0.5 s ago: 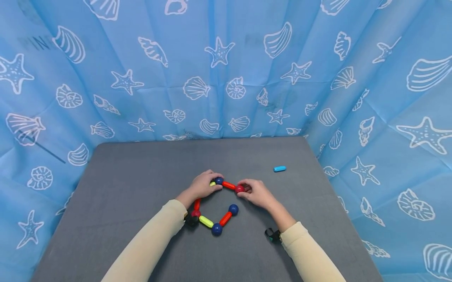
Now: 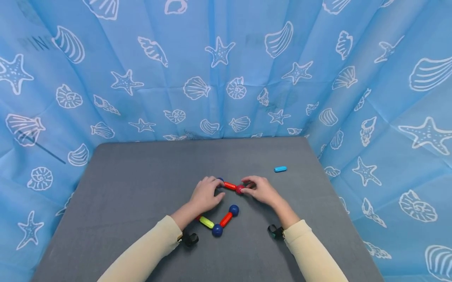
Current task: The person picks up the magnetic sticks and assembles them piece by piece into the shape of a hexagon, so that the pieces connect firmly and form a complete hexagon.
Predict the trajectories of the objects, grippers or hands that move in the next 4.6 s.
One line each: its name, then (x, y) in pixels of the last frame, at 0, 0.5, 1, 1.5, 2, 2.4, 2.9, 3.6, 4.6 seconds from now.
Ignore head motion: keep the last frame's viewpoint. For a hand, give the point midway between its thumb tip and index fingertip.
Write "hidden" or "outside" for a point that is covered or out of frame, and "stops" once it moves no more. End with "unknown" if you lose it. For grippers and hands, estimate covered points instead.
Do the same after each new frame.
magnetic stick and ball assembly: (215, 206) (214, 206) (215, 206) (216, 207) (216, 207) (217, 207) (218, 207) (218, 205) (219, 198)
light blue magnetic stick: (280, 169) (279, 171) (278, 172) (262, 186) (245, 199) (241, 200) (239, 201) (239, 200) (236, 193)
left hand: (228, 190) (236, 216) (237, 219) (238, 220) (238, 219) (238, 219) (237, 221) (235, 211) (210, 195)
right hand: (246, 186) (272, 169) (281, 173) (265, 184) (250, 197) (246, 198) (243, 198) (246, 196) (238, 195)

